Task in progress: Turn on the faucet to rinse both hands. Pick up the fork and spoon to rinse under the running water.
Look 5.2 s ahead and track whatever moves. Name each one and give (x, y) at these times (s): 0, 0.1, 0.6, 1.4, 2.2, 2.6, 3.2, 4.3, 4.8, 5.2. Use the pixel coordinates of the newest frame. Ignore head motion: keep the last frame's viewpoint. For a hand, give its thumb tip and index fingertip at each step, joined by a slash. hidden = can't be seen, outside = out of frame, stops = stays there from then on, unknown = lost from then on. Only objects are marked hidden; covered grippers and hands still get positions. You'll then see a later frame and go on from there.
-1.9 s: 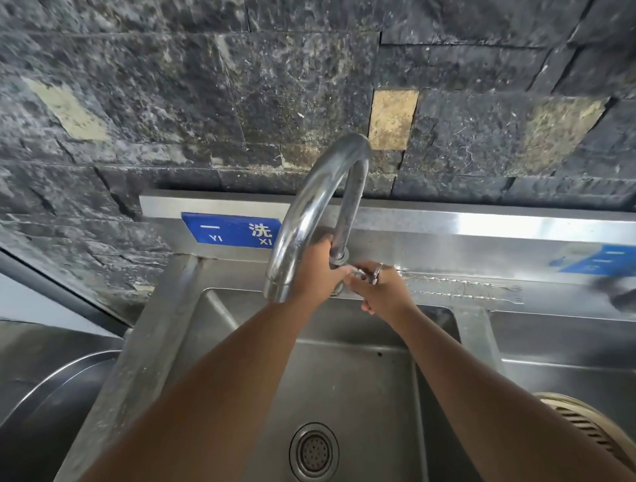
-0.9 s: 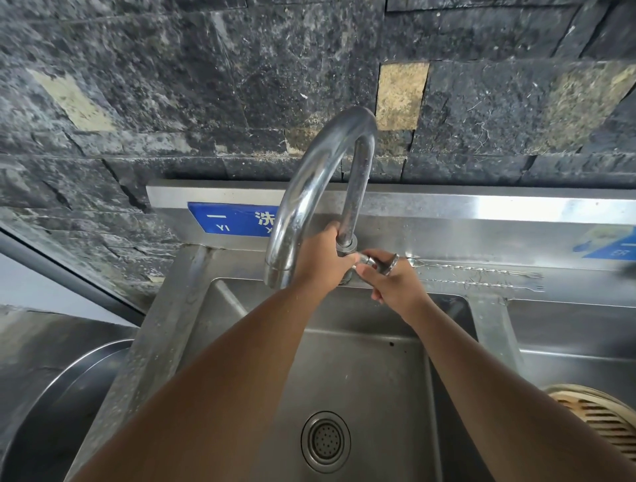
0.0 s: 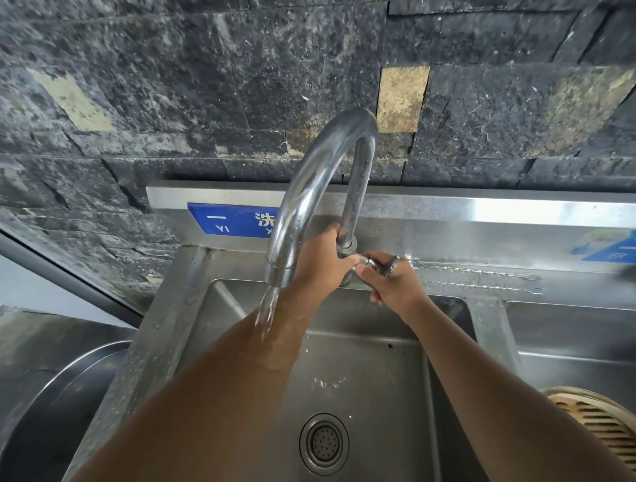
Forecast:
twisted metal fork-ended spoon: (482, 287) (482, 287) (482, 287) (482, 287) (456, 286) (464, 306) (328, 469) outside outside outside
left hand: (358, 258)/(345, 241) (359, 258)/(345, 242) (357, 258)/(345, 242) (383, 317)/(366, 288) (399, 324)/(396, 280) (402, 330)/(392, 287) (286, 394)/(286, 377) (266, 419)/(264, 387) (258, 392)/(269, 391) (258, 411)/(258, 378)
right hand: (358, 264)/(354, 259) (357, 265)/(354, 259) (358, 265)/(355, 258) (412, 303)/(414, 284) (477, 286)/(466, 277) (483, 313)/(473, 304) (325, 444)/(319, 454) outside outside outside

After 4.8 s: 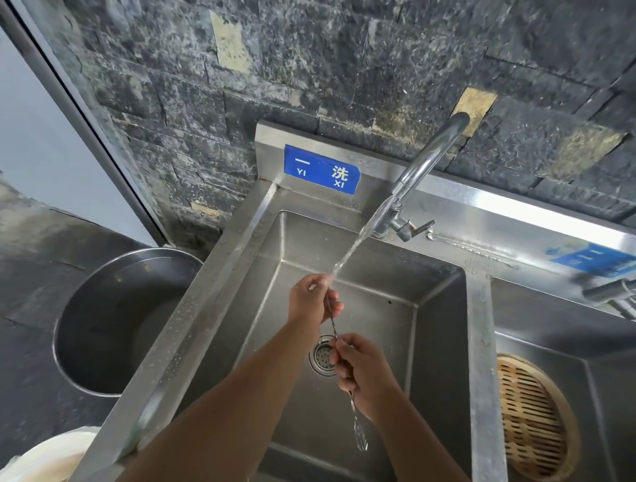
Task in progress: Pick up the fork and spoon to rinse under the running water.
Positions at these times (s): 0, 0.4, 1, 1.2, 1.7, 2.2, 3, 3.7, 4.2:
twisted metal fork-ended spoon: (342, 362) (342, 354) (341, 346) (341, 329) (337, 297) (343, 292) (342, 276) (339, 260) (324, 302)
left hand: (326, 282)/(332, 283) (324, 293)/(326, 274) (321, 279)/(328, 279) (331, 272)/(337, 275) (323, 256)/(335, 258) (335, 245)/(337, 250) (327, 209)/(332, 214) (335, 216)/(344, 215) (327, 296)/(336, 291)
right hand: (336, 348)/(333, 351) (339, 348)/(336, 349) (337, 334)/(332, 337) (337, 315)/(333, 319) (327, 261)/(313, 260) (343, 287)/(336, 294) (349, 292)/(338, 304) (344, 284)/(333, 289) (344, 270)/(339, 273)

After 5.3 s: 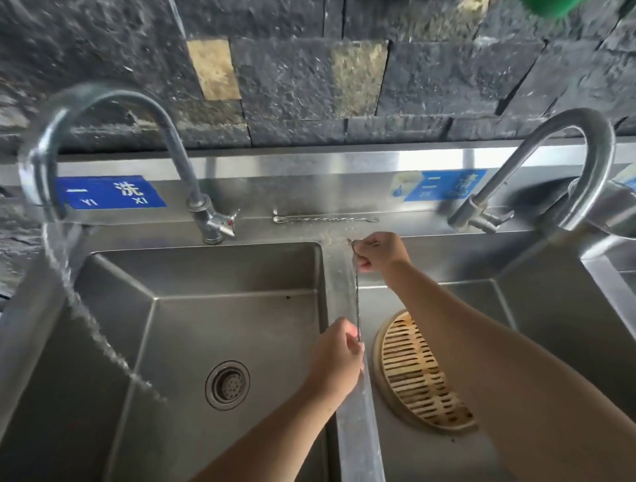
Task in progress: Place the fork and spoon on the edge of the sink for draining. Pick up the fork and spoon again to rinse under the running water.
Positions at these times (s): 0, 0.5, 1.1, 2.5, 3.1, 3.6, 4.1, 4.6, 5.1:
twisted metal fork-ended spoon: (326, 219) (326, 219) (326, 219) (321, 219) (248, 300) (103, 398) (81, 417) (90, 412) (97, 388)
left hand: (355, 340)/(360, 339) (352, 327)/(353, 328) (355, 328)/(354, 323) (306, 278)/(284, 231) (235, 303)/(240, 296) (118, 350)/(120, 351) (102, 366)/(100, 374) (103, 360)/(102, 371) (100, 348)/(101, 357)
right hand: (353, 249)/(359, 251) (345, 247)/(353, 253) (344, 247)/(353, 253) (335, 221)/(325, 213) (261, 312)/(257, 298) (132, 352)/(136, 345) (115, 329)/(99, 335) (116, 317)/(106, 334) (106, 315)/(96, 326)

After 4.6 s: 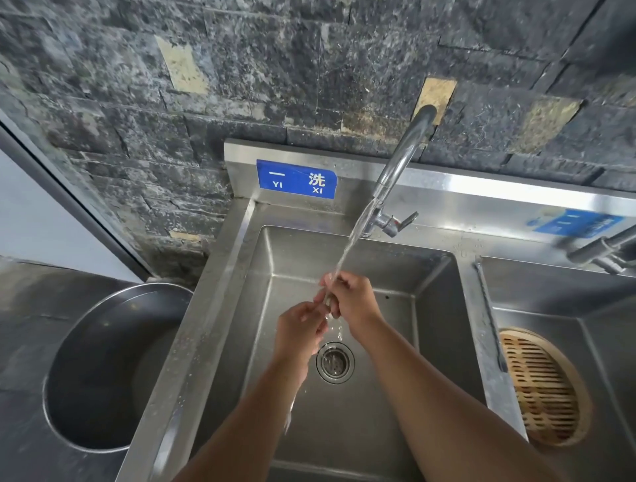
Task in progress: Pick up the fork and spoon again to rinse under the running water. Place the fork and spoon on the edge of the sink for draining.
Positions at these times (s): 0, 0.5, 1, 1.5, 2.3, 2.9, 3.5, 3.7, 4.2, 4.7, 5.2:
twisted metal fork-ended spoon: (310, 348) (314, 330) (324, 299) (340, 264) (343, 257) (378, 268) (500, 305) (502, 301) (481, 301) (480, 298) (473, 265)
left hand: (324, 310)/(329, 317) (318, 301)/(325, 307) (335, 267)/(344, 284) (336, 266)/(343, 282) (319, 291)/(317, 310) (330, 297)/(340, 300) (488, 342)/(488, 342) (497, 337)/(492, 338) (482, 337)/(476, 338) (479, 341)/(476, 343) (425, 287)/(421, 291)
right hand: (330, 279)/(323, 290) (324, 276)/(319, 283) (340, 252)/(333, 262) (360, 229)/(347, 238) (388, 198)/(384, 218) (429, 225)/(420, 232) (497, 243)/(498, 243) (490, 244)/(486, 245) (461, 257)/(461, 257) (459, 257)/(461, 254) (458, 237)/(450, 232)

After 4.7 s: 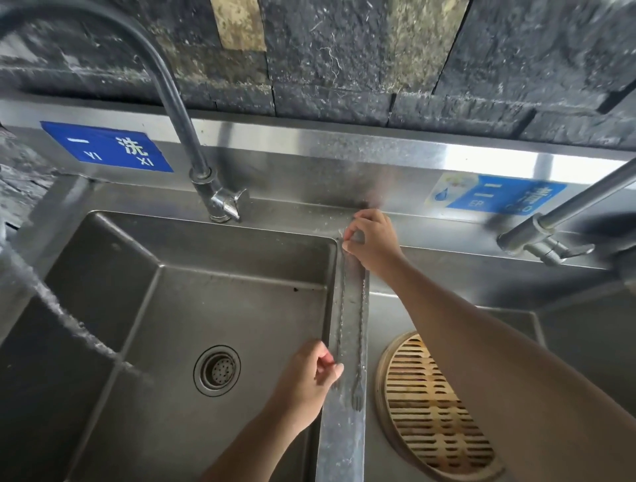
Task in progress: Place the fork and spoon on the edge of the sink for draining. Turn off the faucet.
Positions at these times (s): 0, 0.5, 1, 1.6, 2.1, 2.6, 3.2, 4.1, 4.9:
chrome faucet lever handle: (234, 204) (234, 204) (241, 206) (253, 204) (248, 199) (248, 198) (248, 199) (249, 198) (238, 203)
twisted metal fork-ended spoon: (342, 306) (344, 276) stops
left hand: (339, 363)/(331, 367) (247, 297)/(243, 302) (199, 220)/(185, 186) (209, 189)/(208, 165) (217, 195)/(210, 169) (215, 194)/(206, 169) (213, 194)/(205, 169) (211, 194)/(204, 168) (206, 206)/(199, 183)
right hand: (345, 245)/(344, 243) (310, 222)/(298, 216) (234, 220)/(262, 198) (237, 210)/(242, 198) (237, 203)/(243, 195) (235, 204)/(241, 196) (235, 204)/(242, 196) (234, 205)/(246, 197) (239, 214)/(274, 204)

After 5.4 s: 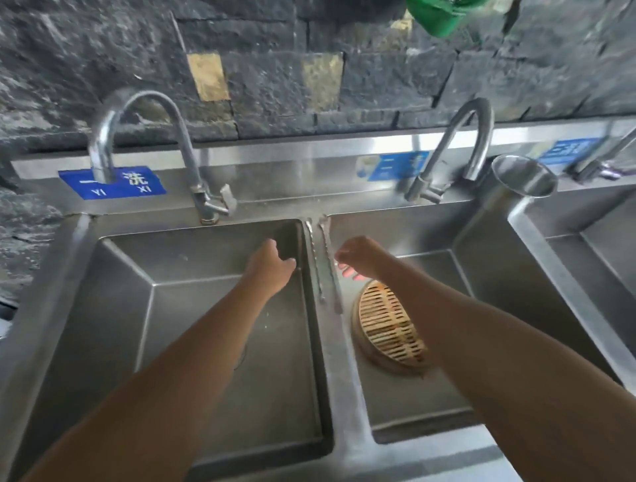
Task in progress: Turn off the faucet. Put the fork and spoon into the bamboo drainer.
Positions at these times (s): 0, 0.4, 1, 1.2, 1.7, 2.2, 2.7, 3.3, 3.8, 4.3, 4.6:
twisted metal fork-ended spoon: (331, 263) (331, 263) (331, 263) (329, 269) (331, 268) (388, 298) (401, 321) (411, 320) stops
left hand: (293, 259)/(272, 243) (360, 304)/(324, 300) (345, 318)/(308, 308) (344, 316)/(307, 309) (345, 314)/(309, 307) (344, 317)/(310, 310) (343, 317)/(310, 309) (343, 317)/(313, 311) stops
right hand: (340, 258)/(340, 265) (364, 272)/(367, 281) (329, 263)/(341, 272) (331, 266)/(342, 270) (338, 260)/(342, 270) (392, 296)/(397, 306) (408, 323)/(407, 329) (414, 319)/(417, 329) stops

